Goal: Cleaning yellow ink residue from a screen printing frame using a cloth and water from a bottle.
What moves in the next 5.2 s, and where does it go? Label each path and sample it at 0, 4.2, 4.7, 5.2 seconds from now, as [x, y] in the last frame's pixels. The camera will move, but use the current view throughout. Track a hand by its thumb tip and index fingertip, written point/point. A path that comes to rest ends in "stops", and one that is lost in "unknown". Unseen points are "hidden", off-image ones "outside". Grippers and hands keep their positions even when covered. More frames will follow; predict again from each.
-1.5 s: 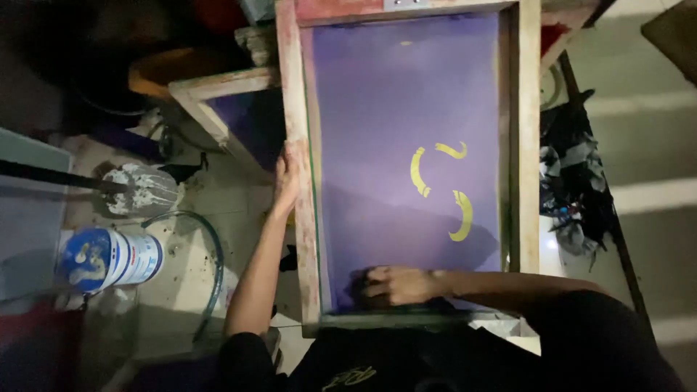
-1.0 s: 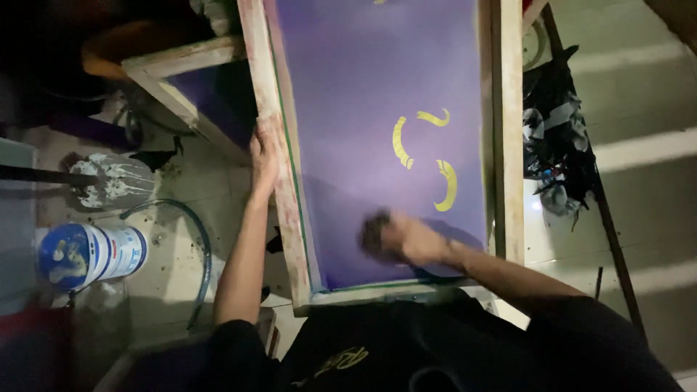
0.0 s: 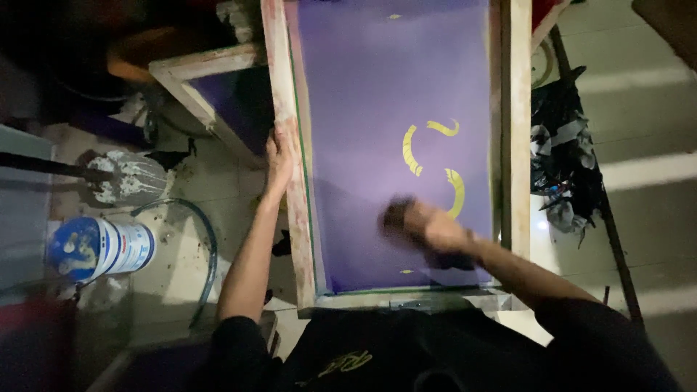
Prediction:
wooden screen printing frame with purple mesh, yellow design and green tape: [401, 142] [425, 197] [395, 173] [374, 115]
left hand: [281, 133]/[277, 128] [171, 79]/[79, 28] unknown
right hand: [409, 224]/[398, 222] [422, 156]/[407, 158] [406, 159]/[401, 168] [521, 178]/[519, 188]

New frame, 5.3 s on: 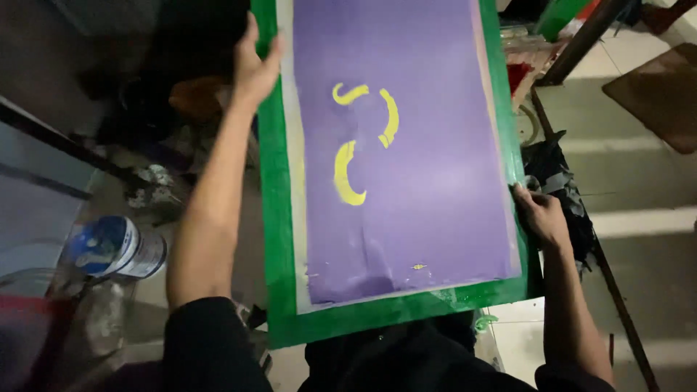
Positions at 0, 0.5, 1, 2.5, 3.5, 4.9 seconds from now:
wooden screen printing frame with purple mesh, yellow design and green tape: [397, 142] [406, 155] stops
crumpled black cloth: hidden hidden [539, 232] [347, 98] stops
left hand: [284, 35]/[253, 9] [318, 104]/[294, 88] [312, 104]/[299, 91] [357, 99]/[347, 90] stops
right hand: [514, 187]/[519, 205] [510, 210]/[512, 227] [528, 193]/[532, 213] [386, 56]/[386, 53] [392, 52]/[384, 41] [434, 64]/[450, 41]

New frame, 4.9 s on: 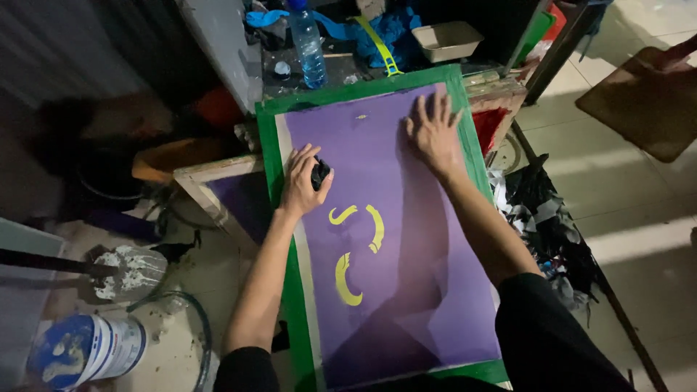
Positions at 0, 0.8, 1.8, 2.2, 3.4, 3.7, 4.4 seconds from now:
right hand: [406, 121]/[419, 96] [372, 124]/[389, 97] [375, 117]/[366, 94] [361, 129]/[359, 110] [373, 152]/[369, 141] [374, 119]/[364, 103] [367, 118]/[362, 102]

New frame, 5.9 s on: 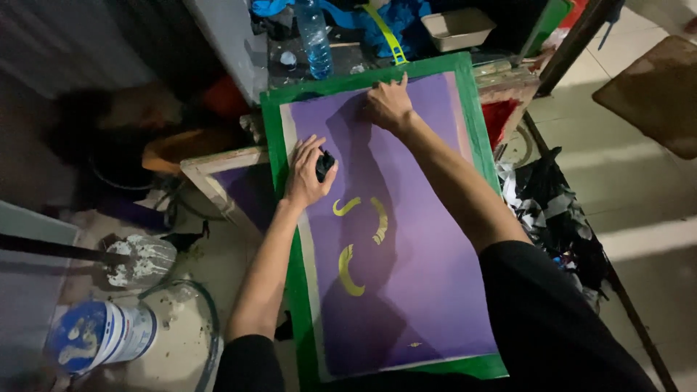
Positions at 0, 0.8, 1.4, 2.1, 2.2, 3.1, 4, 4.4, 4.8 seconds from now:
crumpled black cloth: [325, 164] [323, 163] [324, 161] [324, 162] [325, 162] [325, 160] [343, 207] [314, 212] [326, 169]
left hand: [337, 165]/[324, 158] [334, 164]/[322, 157] [336, 162]/[323, 155] [337, 162]/[323, 156] [336, 162]/[323, 156] [337, 161]/[323, 155] [324, 191]/[320, 187] [312, 201]/[300, 187] [328, 169]/[327, 156]
right hand: [369, 106]/[374, 101] [368, 103]/[372, 103] [373, 101]/[375, 104] [362, 121]/[358, 98] [359, 121]/[358, 99] [357, 120]/[363, 93] [375, 240]/[377, 199] [355, 145]/[352, 136] [319, 57]/[334, 27]

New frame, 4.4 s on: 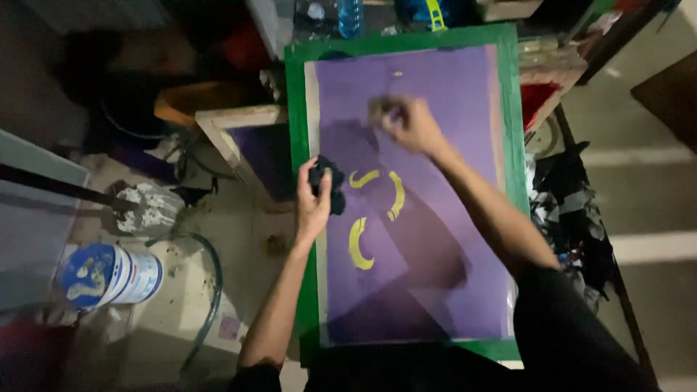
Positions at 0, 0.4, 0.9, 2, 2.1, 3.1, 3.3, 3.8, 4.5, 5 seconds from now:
crumpled black cloth: [329, 185] [345, 142] [352, 142] [348, 185] [337, 177] [316, 181] [324, 179] [342, 211] [372, 195] [406, 174]
clear plastic water bottle with blue cap: [350, 13] [350, 13] outside [483, 219] [482, 231] [447, 185] [487, 204] [459, 214] [360, 147] [391, 132]
left hand: [328, 174]/[317, 157] [347, 141]/[348, 127] [356, 144]/[352, 120] [349, 176]/[350, 153] [337, 178]/[337, 150] [316, 180]/[325, 168] [321, 177]/[331, 170] [360, 185]/[365, 177] [386, 138]/[360, 114] [406, 117]/[390, 107]
right hand: [381, 119]/[378, 109] [350, 16]/outside outside [472, 215]/[493, 172] [469, 221]/[481, 175] [440, 161]/[425, 163] [476, 191]/[461, 181] [439, 208]/[456, 165] [379, 215]/[383, 178] [391, 178]/[400, 164]

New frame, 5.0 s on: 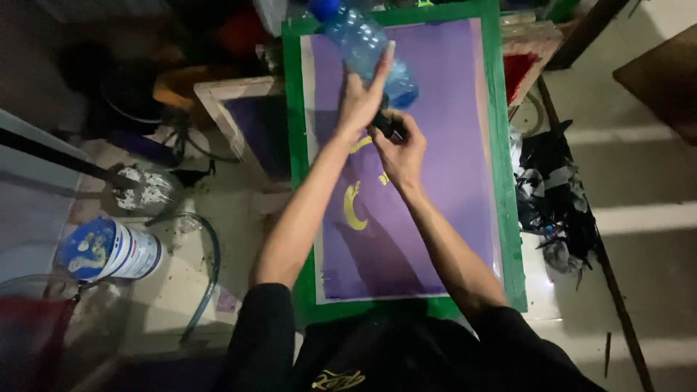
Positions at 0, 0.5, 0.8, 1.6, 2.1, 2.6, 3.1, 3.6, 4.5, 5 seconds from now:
crumpled black cloth: [390, 124] [430, 106] [432, 112] [411, 139] [406, 119] [402, 133] [398, 127] [386, 130] [397, 157] [389, 181]
clear plastic water bottle with blue cap: [367, 49] outside [250, 3] [261, 42] stops
left hand: [384, 48]/[372, 53] [258, 7]/outside [269, 10]/[225, 5] [332, 123]/[322, 98] [302, 148]/[295, 124] [305, 150]/[299, 127] [308, 152]/[300, 128] [309, 149]/[302, 126] [316, 143]/[308, 124] [315, 144]/[308, 124]
right hand: [376, 129]/[384, 114] [427, 124]/[441, 121] [429, 127]/[459, 98] [409, 158]/[419, 132] [402, 130]/[402, 104] [397, 139]/[394, 120] [393, 137]/[386, 127] [381, 136]/[375, 127] [389, 166]/[382, 157] [382, 181]/[376, 177]

